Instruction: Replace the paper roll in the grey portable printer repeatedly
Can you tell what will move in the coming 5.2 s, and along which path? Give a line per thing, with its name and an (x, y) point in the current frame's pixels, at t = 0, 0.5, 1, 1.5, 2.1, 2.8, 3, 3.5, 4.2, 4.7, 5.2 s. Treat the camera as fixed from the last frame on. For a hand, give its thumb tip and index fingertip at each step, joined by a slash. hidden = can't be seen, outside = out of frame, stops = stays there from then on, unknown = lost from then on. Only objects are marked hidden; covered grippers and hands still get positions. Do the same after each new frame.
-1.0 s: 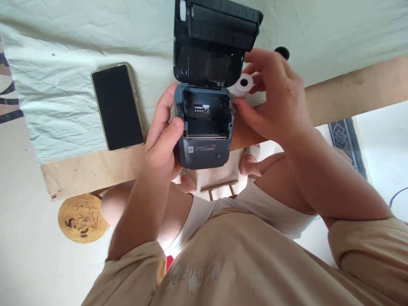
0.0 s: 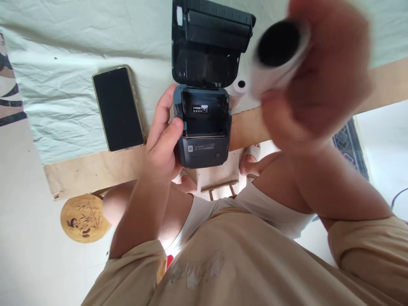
thin white paper roll with wide black core: (275, 59) (204, 109) (200, 123) (205, 129) (205, 143) (204, 153) (204, 152) (203, 152) (203, 151) stops
left hand: (177, 118)/(182, 87) (177, 119)/(179, 88) (176, 116)/(184, 87) (203, 141)/(183, 85) (202, 140)/(181, 89) (192, 134)/(192, 107) (193, 131)/(191, 105) (193, 134)/(190, 109) (191, 130)/(186, 104) (160, 108)/(185, 97) (165, 110)/(182, 110)
right hand: (265, 95)/(286, 9) (225, 113)/(216, 115) (209, 127)/(213, 131) (245, 93)/(250, 23) (226, 127)/(219, 128) (219, 131)/(204, 120) (220, 129)/(204, 120) (217, 134)/(208, 127) (219, 131)/(196, 135) (224, 126)/(207, 114) (221, 138)/(208, 112)

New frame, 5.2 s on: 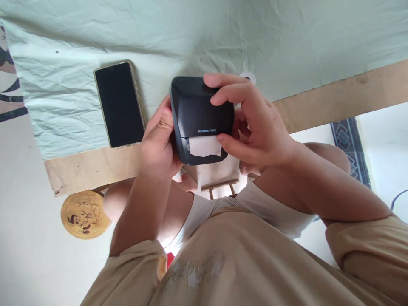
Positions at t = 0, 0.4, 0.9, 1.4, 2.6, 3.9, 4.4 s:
grey portable printer: (201, 120) (206, 122) (211, 127) (204, 123) stops
thick white paper roll with narrow core: (247, 78) (247, 78) (247, 78) (247, 78) (240, 85) (266, 81) (215, 98)
thin white paper roll with wide black core: (205, 146) (210, 119) (211, 123) hidden (285, 62) stops
left hand: (169, 105)/(186, 106) (185, 114)/(194, 88) (194, 121)/(200, 90) (180, 111)/(192, 90) (173, 110)/(189, 93) (176, 110)/(190, 95) (182, 113)/(189, 85)
right hand: (225, 135)/(213, 108) (256, 80)/(271, 89) (223, 124)/(222, 123) unknown

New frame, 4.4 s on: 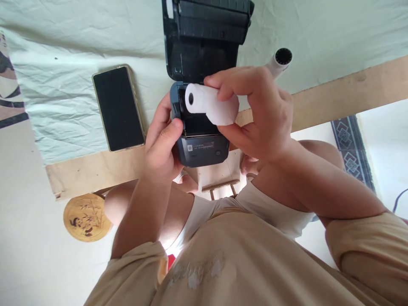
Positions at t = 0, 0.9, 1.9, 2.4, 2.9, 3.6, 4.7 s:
thick white paper roll with narrow core: (209, 101) (201, 127) (206, 132) (206, 142) (207, 147) (205, 151) (199, 154)
left hand: (178, 116)/(185, 88) (188, 132)/(189, 97) (205, 152)/(179, 85) (206, 147)/(178, 87) (204, 149)/(177, 84) (185, 130)/(177, 82) (161, 107)/(182, 105)
right hand: (229, 117)/(215, 103) (215, 141)/(213, 146) (245, 91)/(258, 17) (226, 125)/(223, 121) (222, 133)/(218, 125) (217, 131)/(210, 80) (218, 148)/(202, 84)

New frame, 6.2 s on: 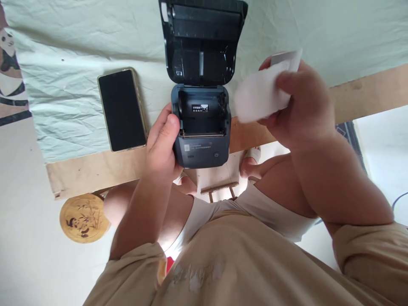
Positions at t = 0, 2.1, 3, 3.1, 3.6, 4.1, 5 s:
thin white paper roll with wide black core: hidden (238, 95) (205, 128) (204, 127) (208, 131) (209, 143) (206, 154)
left hand: (169, 113)/(191, 104) (179, 112)/(196, 103) (190, 128)/(193, 110) (198, 133)/(194, 110) (204, 145)/(196, 106) (204, 143)/(191, 104) (193, 138)/(190, 107)

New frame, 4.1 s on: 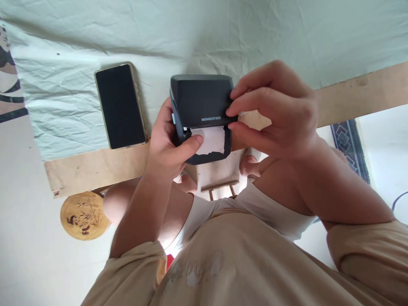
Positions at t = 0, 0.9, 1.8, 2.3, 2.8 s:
thin white paper roll with wide black core: (209, 140) (206, 152) stops
left hand: (204, 140)/(191, 100) (193, 135)/(190, 103) (193, 130)/(192, 107) stops
right hand: (237, 122)/(231, 116) (217, 135)/(207, 109) (220, 130)/(214, 134) (220, 127)/(209, 127) (229, 126)/(227, 128)

